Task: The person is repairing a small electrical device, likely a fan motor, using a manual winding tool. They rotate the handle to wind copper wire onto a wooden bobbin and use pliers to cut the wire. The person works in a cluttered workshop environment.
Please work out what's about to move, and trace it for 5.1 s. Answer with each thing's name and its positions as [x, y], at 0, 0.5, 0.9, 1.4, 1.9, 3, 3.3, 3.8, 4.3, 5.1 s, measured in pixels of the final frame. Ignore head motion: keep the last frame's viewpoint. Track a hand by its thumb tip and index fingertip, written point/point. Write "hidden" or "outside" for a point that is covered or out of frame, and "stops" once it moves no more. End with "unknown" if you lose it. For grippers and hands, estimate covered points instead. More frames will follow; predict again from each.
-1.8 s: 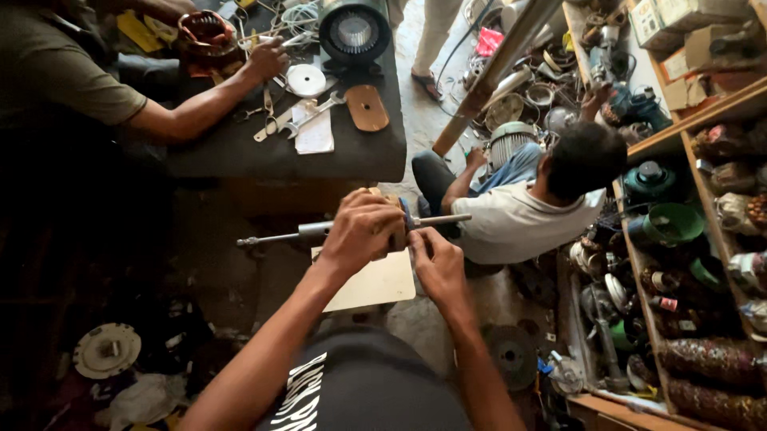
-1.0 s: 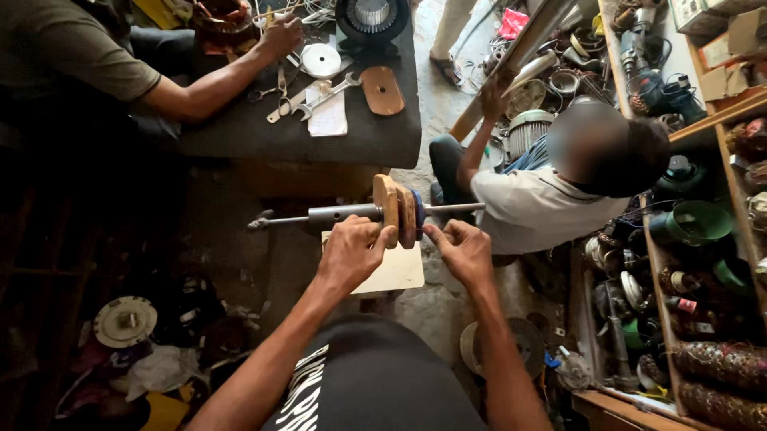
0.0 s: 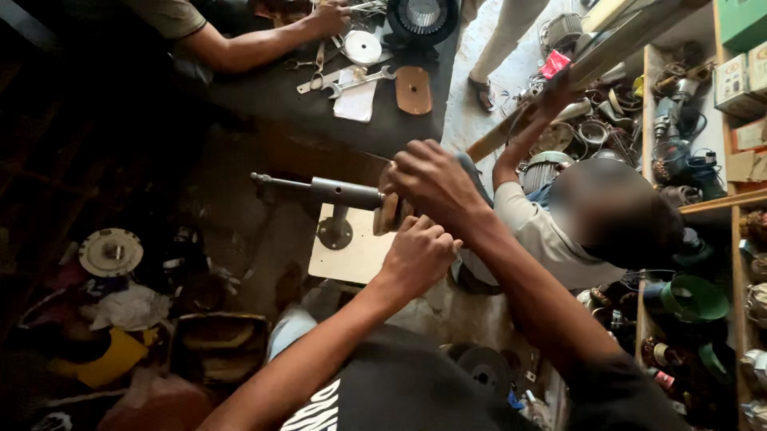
wooden bobbin on winder shaft: [389, 210] [410, 192] [409, 203] [408, 205] [408, 203] [405, 196] [400, 202] [393, 201] [396, 191] [389, 184]
thin copper wire: [408, 201] [416, 196] [410, 210] [410, 211] [414, 211] [402, 211] [399, 211] [394, 204] [398, 207] [394, 191]
left hand: [457, 246]/[443, 252] [413, 207]/[405, 219] [402, 211]/[391, 217] [409, 233]/[396, 248] [409, 240]/[396, 253] [408, 196]/[397, 197] [391, 193]/[380, 193] [378, 188]/[367, 195] [388, 224]/[372, 232] [390, 204]/[378, 206]
right hand: [392, 190]/[401, 177] [415, 265]/[407, 251] [423, 234]/[433, 220] [465, 199]/[457, 195] [524, 153]/[528, 157] [406, 222]/[410, 212] [412, 221]/[410, 209] [406, 219]/[400, 206] [423, 171]/[420, 167] [401, 205]/[405, 191]

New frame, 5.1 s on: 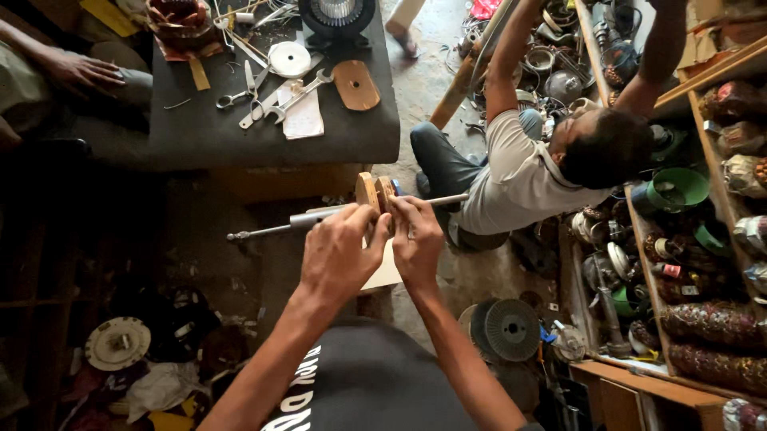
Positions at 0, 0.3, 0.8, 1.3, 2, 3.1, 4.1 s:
wooden bobbin on winder shaft: [378, 198] [381, 214] [377, 209] [375, 211] [377, 208] [376, 196] [381, 211]
thin copper wire: [385, 201] [383, 204] [381, 208] [380, 232] [376, 219] [355, 238] [368, 226]
left hand: [387, 218]/[375, 223] [375, 187]/[369, 186] [323, 219]/[326, 215] [371, 265]/[365, 262] [365, 236]/[361, 232] [349, 246]/[348, 242] [343, 244]/[341, 242]
right hand: [395, 210]/[394, 196] [402, 208]/[393, 198] [401, 206]/[395, 203] [396, 165]/[393, 160] [400, 220]/[390, 206] [370, 242]/[361, 233] [406, 221]/[400, 207]

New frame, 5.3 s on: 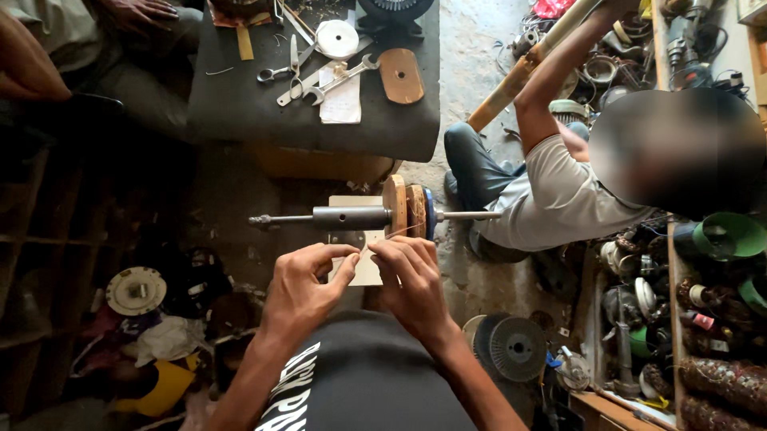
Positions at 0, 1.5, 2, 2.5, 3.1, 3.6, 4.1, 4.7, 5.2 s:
wooden bobbin on winder shaft: [409, 212] [403, 187] [368, 174] [380, 176] [407, 198] [409, 197] [408, 204] stops
metal scissors: [292, 67] [292, 67] [292, 67] [292, 67] [305, 62] [289, 50] [318, 101] [370, 367] [416, 334]
thin copper wire: [401, 231] hidden hidden hidden hidden hidden hidden [420, 213] [407, 224]
left hand: [357, 261]/[355, 249] [366, 221]/[365, 215] [337, 202]/[346, 205] [315, 161]/[317, 172] [316, 94]/[296, 64] [295, 74]/[291, 80] [319, 129]/[355, 147] [380, 377]/[378, 371] [442, 279]/[432, 234]
right hand: [375, 259]/[373, 245] [400, 160]/[393, 149] [311, 137]/[310, 127] [393, 129]/[395, 122] [432, 186]/[440, 179] [453, 197]/[458, 186] [343, 191]/[357, 158] [370, 415]/[360, 375] [397, 375]/[397, 355]

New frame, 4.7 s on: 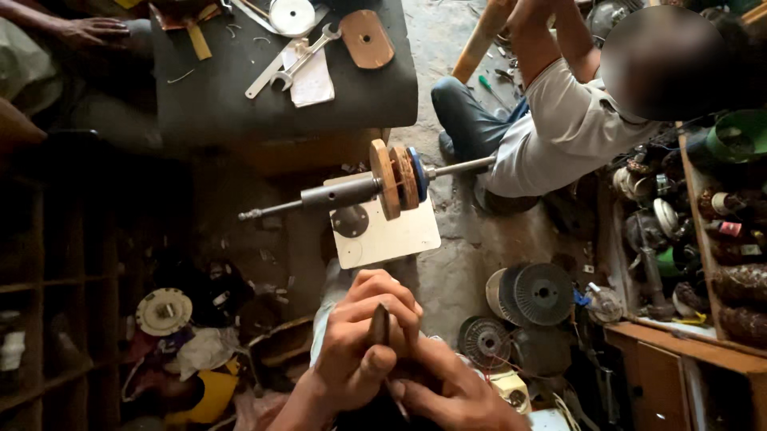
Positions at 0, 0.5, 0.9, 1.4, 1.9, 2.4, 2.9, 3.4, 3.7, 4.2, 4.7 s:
metal scissors: [383, 347] [429, 300] [414, 271] [398, 255] [397, 255] [385, 263] [384, 262] [379, 261] [379, 259] [378, 257] [384, 254]
thin copper wire: [401, 183] [396, 197] [394, 204] [389, 209] [389, 214] [388, 212] [390, 209] stops
left hand: [387, 357]/[393, 350] [442, 246]/[423, 203] [370, 226]/[373, 222] [367, 235]/[370, 239] [357, 251]/[347, 233] [347, 249]/[348, 240] [343, 245]/[348, 239] [344, 247]/[349, 239] [345, 250]/[350, 242] stops
right hand: [399, 392]/[384, 355] [422, 348]/[419, 329] [420, 321]/[419, 306] [407, 295]/[409, 294] [404, 295]/[409, 295] [396, 303]/[401, 301] [393, 303]/[400, 303] [388, 305]/[393, 302] [383, 308]/[390, 301] [381, 303]/[386, 299] [389, 305]/[397, 299]

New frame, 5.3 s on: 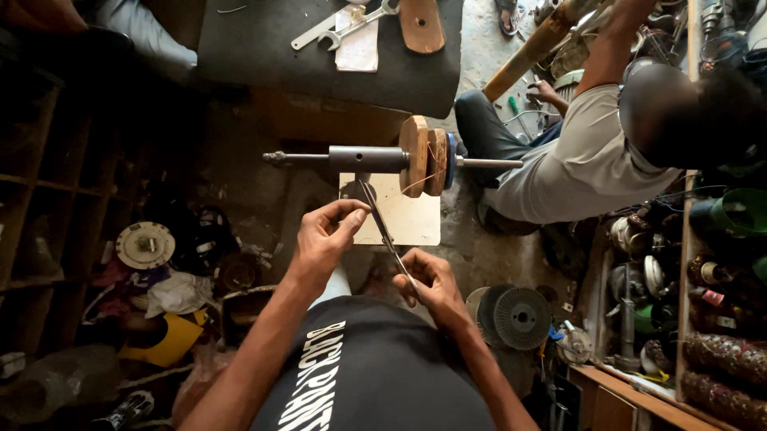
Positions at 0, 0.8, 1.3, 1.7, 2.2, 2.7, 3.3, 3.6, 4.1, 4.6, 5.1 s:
metal scissors: [388, 242] [404, 270] [412, 243] [397, 235] [400, 230] stops
steel open-ended wrench: [360, 23] [360, 23] [360, 23] [360, 23] [360, 23] [354, 12] outside outside [518, 148] [505, 131] [494, 148]
left hand: [364, 216]/[371, 214] [343, 236]/[347, 239] [362, 269]/[361, 264] [296, 241]/[296, 234] [297, 163]/[299, 165] [312, 165]/[311, 168] [314, 164]/[314, 165] [304, 163]/[311, 168] [283, 163]/[290, 166] [290, 197]/[281, 207] [279, 182]/[283, 212]
right hand: [395, 277]/[401, 277] [405, 293]/[414, 292] [408, 253]/[421, 258] [392, 233]/[398, 227] [518, 164]/[521, 162] [350, 68]/[343, 47] [350, 36]/[339, 1] outside [607, 117]/[584, 117] [533, 98]/[515, 97] [505, 121]/[491, 150]

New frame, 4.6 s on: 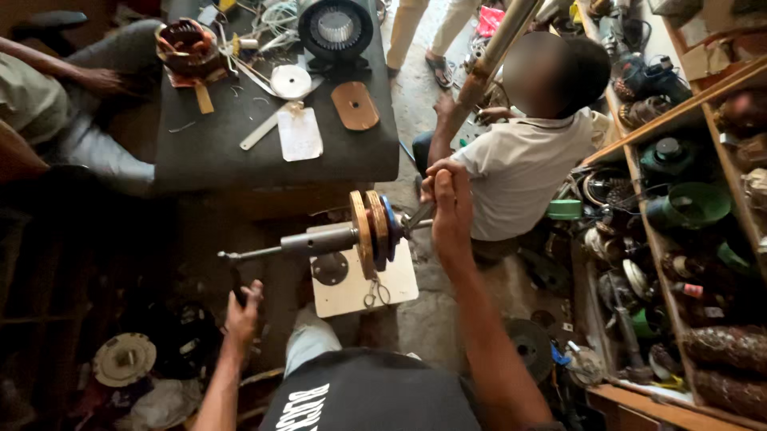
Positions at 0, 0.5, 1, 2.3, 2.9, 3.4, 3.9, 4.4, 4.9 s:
steel open-ended wrench: [424, 210] [415, 229] [411, 256] [418, 182] [441, 241] [386, 196] [353, 232] [353, 228] [358, 223]
left hand: [258, 285]/[253, 294] [246, 271]/[256, 299] [245, 279]/[252, 297] [252, 288]/[260, 309] [253, 289]/[261, 311] [251, 290]/[259, 313] [250, 298]/[255, 314] [250, 284]/[258, 298] [318, 324]/[315, 325]
right hand: [445, 173]/[431, 174] [425, 199]/[421, 223] [433, 305]/[424, 311] [417, 163]/[417, 146] [471, 296]/[474, 267] [389, 233]/[390, 219] [394, 248]/[399, 245] [377, 250]/[380, 246] [471, 245]/[473, 240]

